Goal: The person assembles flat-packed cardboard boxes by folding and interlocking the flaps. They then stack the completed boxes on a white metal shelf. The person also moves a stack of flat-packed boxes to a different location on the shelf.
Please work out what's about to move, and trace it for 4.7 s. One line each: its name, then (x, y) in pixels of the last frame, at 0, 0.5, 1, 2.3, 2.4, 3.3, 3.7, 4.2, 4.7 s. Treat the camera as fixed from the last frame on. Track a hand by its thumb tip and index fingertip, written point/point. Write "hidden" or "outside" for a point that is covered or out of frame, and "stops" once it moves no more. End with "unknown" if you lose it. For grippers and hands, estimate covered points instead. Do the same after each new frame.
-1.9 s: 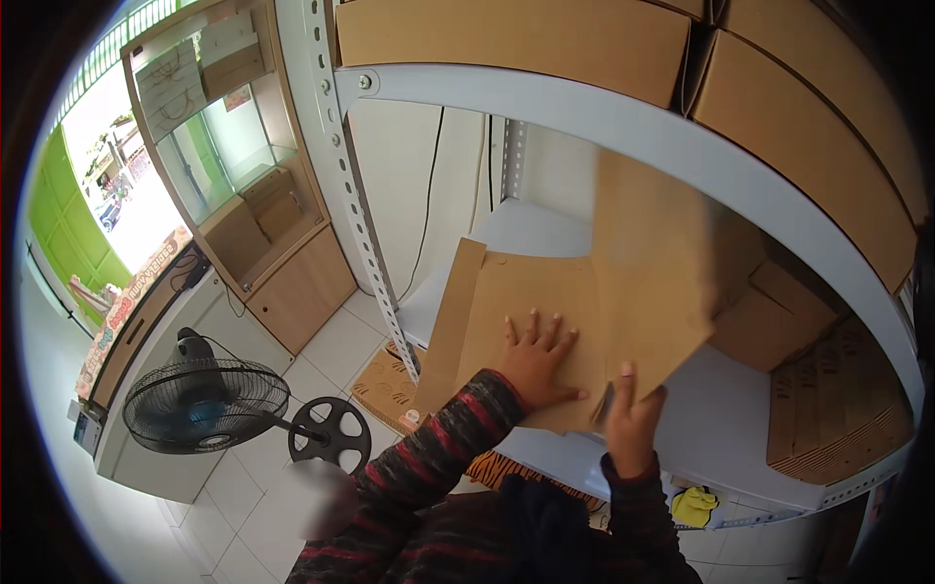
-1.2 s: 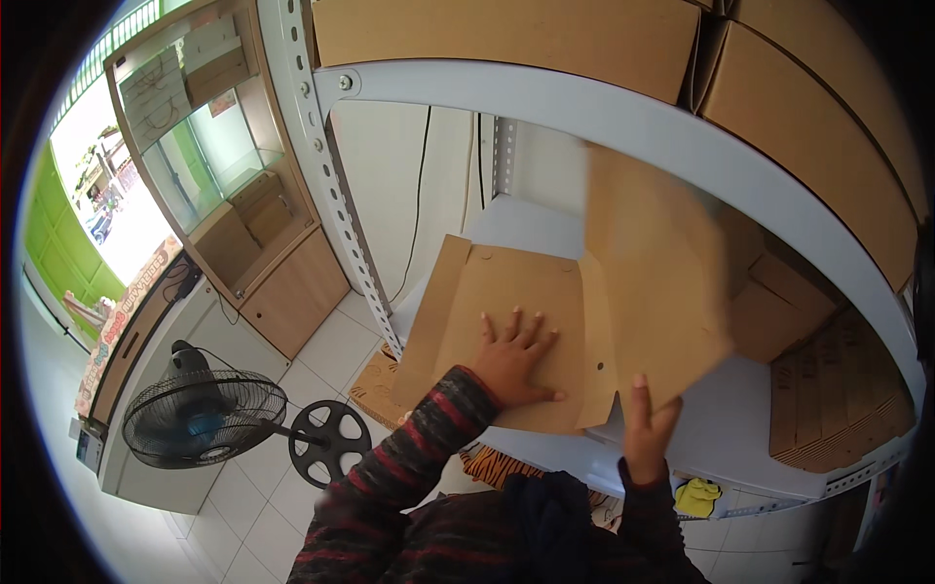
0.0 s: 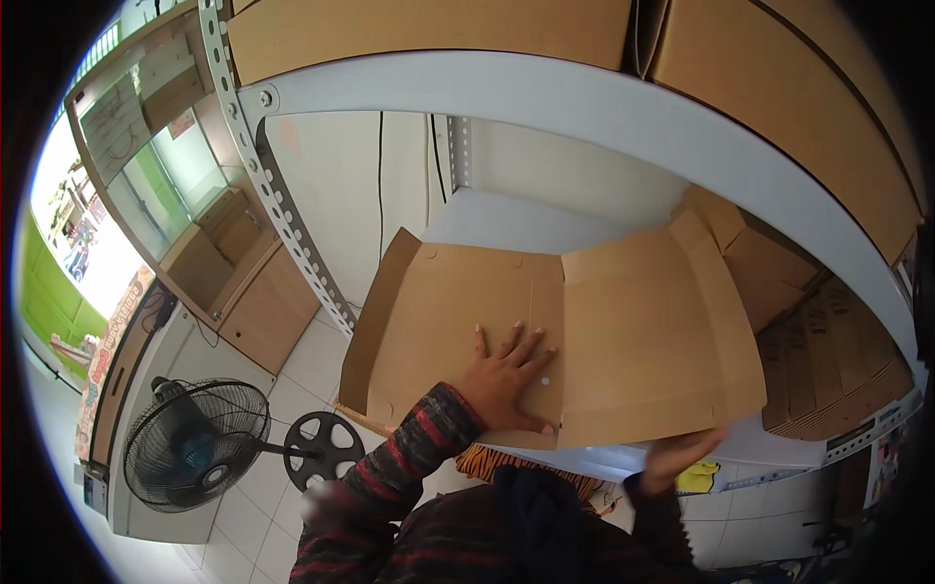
brown cardboard box with hinged lid: (562, 336) (556, 339) (550, 341) (464, 348) (463, 349) (536, 359) (543, 362) (565, 332) (585, 312)
right hand: (725, 431)/(719, 396) (725, 236)/(725, 204) (751, 329)/(771, 307) (391, 402)/(384, 359) (398, 400)/(385, 353) (678, 428)/(691, 386) (712, 433)/(704, 402) (797, 301)/(793, 278) (746, 247)/(747, 229)

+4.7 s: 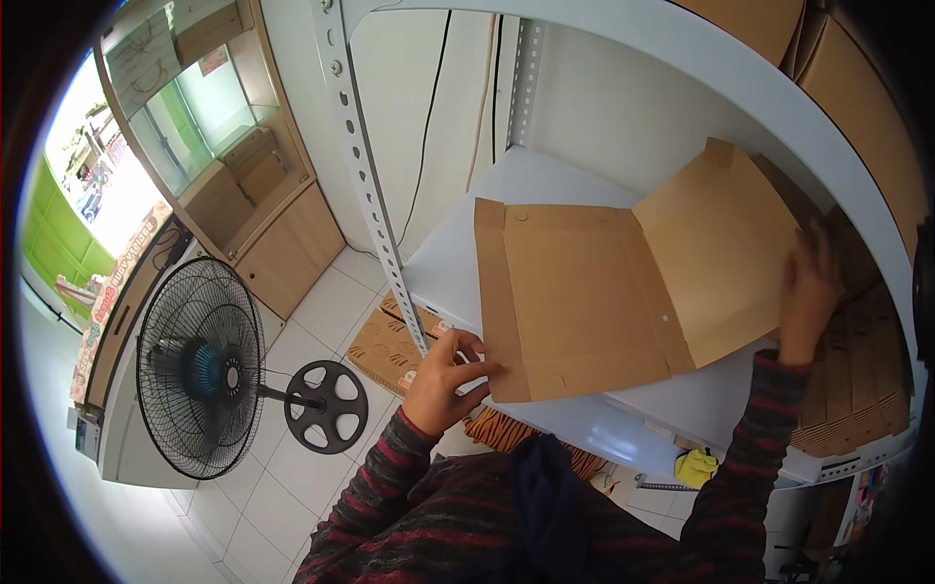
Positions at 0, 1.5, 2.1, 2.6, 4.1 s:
brown cardboard box with hinged lid: (643, 285) (628, 263) (626, 263) (624, 264) (617, 267)
left hand: (484, 381)/(498, 362) (513, 365)/(526, 352) (518, 379)/(533, 354) (517, 364)/(521, 355) (587, 354)/(599, 348)
right hand: (790, 252)/(793, 235) (551, 371)/(554, 370) (545, 366)/(544, 348) (543, 358)/(552, 353) (670, 332)/(671, 333)

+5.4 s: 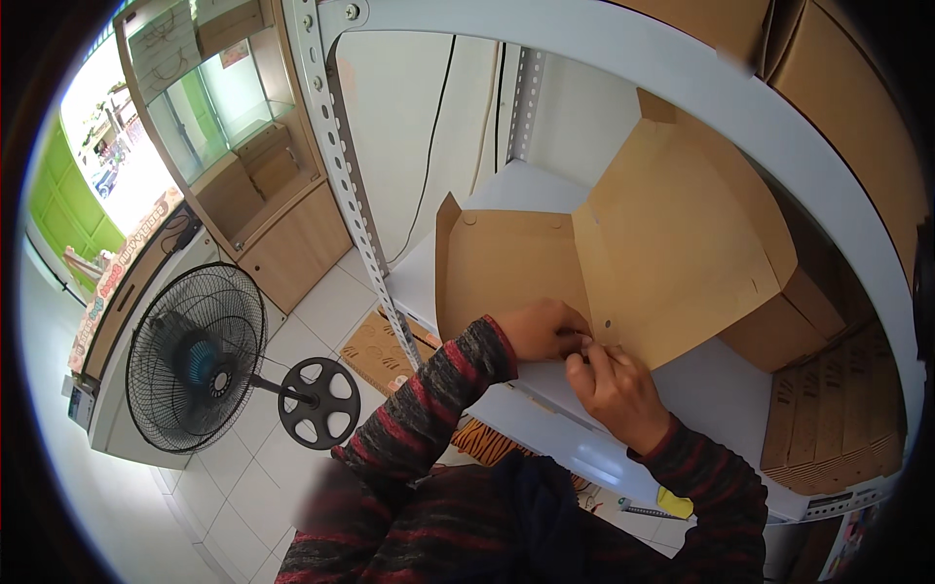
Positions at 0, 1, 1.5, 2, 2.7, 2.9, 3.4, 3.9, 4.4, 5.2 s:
left hand: (580, 347)/(581, 343) (559, 362)/(563, 355) (559, 358)/(566, 352) (562, 358)/(566, 351) (561, 356)/(563, 351) (563, 359)/(566, 351) (567, 359)/(566, 350) (571, 359)/(569, 354) (565, 366)/(568, 360) (571, 376)/(572, 366)
right hand: (585, 371)/(582, 357) (582, 381)/(584, 378) (580, 381)/(581, 381) (580, 381)/(583, 382) (581, 382)/(582, 383) (583, 384)/(584, 382) (583, 384)/(584, 383) (586, 385)/(589, 386) (588, 384)/(587, 387) (602, 371)/(600, 375)

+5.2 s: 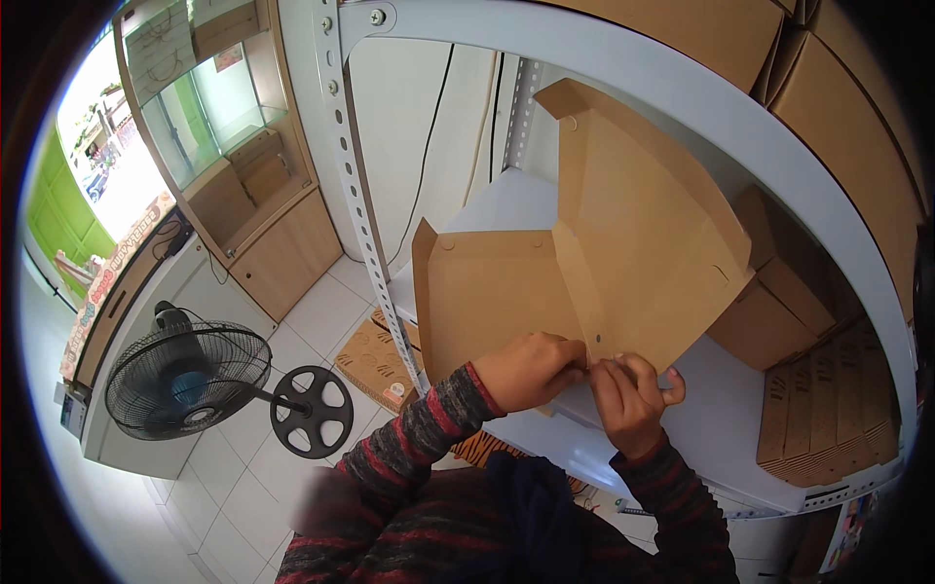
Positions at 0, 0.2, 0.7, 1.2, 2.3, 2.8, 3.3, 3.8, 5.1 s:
brown cardboard box with hinged lid: (577, 277) (576, 281) (567, 286) (529, 309) (549, 249) (570, 268) (479, 297) (495, 274) (512, 269)
left hand: (574, 379)/(574, 369) (574, 383)/(571, 377) (576, 373)/(574, 369) (582, 375)/(597, 354) (420, 262)/(452, 251) (459, 207)/(462, 191) (447, 387)/(444, 345) (527, 350)/(496, 312) (488, 359)/(499, 349)
right hand: (603, 374)/(601, 377) (603, 379)/(600, 377) (605, 377)/(601, 378) (679, 312)/(706, 277) (639, 348)/(638, 327) (612, 356)/(605, 337) (538, 364)/(535, 361) (547, 357)/(539, 321) (591, 372)/(588, 354)

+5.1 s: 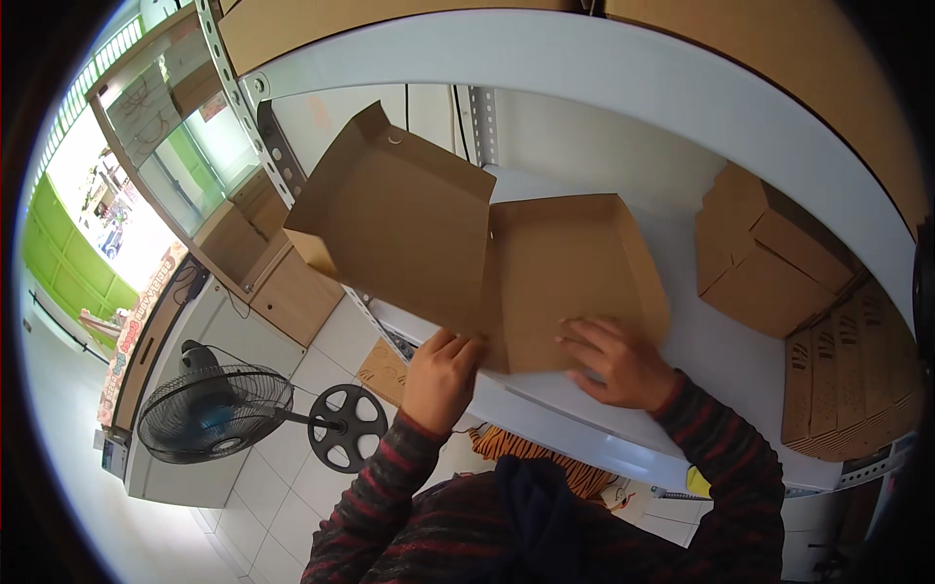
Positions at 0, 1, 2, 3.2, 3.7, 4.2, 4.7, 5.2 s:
brown cardboard box with hinged lid: (482, 270) (481, 268) (485, 259) (487, 260) (484, 258) (490, 246) stops
left hand: (472, 362)/(480, 351) (604, 329)/(608, 324) (595, 341)/(605, 331) (608, 341)/(603, 335) (510, 386)/(524, 380) (478, 338)/(482, 325) (488, 320)/(477, 317) (488, 308)/(477, 309)
right hand: (580, 364)/(573, 346) (630, 390)/(641, 371) (623, 357)/(630, 361) (626, 342)/(627, 342) (637, 329)/(641, 309) (534, 331)/(529, 315) (552, 329)/(555, 328) (557, 330)/(555, 329)

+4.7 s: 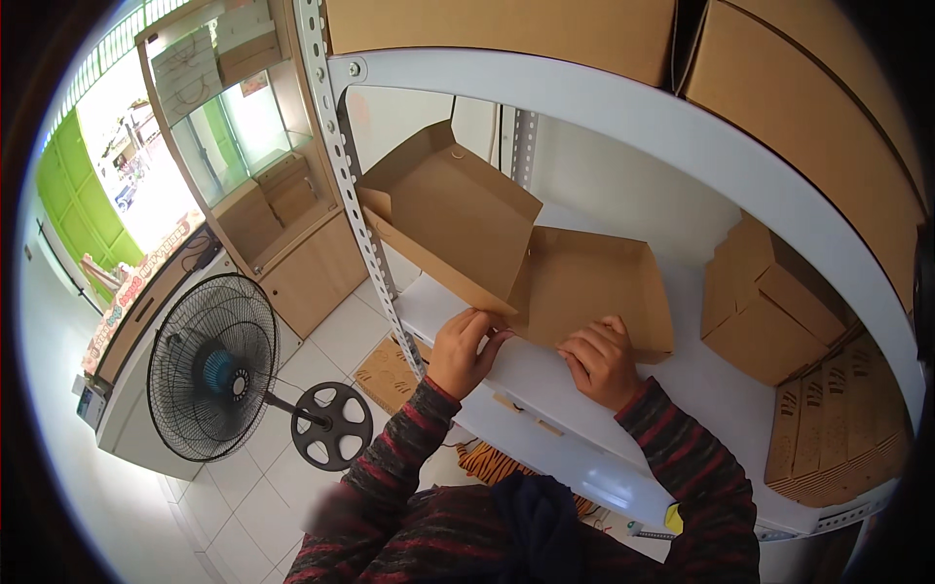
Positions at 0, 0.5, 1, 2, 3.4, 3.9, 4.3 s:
brown cardboard box with hinged lid: (522, 263) (521, 263) (533, 275) (536, 276) (539, 283) (553, 288) (550, 289)
left hand: (507, 334)/(497, 329) (509, 322)/(499, 322) (526, 350)/(537, 338) (549, 360)/(537, 349) (558, 379)/(573, 346) (443, 409)/(415, 397) (443, 410)/(422, 389)
right hand: (567, 350)/(569, 349) (571, 352)/(570, 350) (564, 374)/(563, 368) (567, 368)/(566, 366) (587, 366)/(578, 366) (635, 320)/(632, 321) (628, 322)/(616, 294)

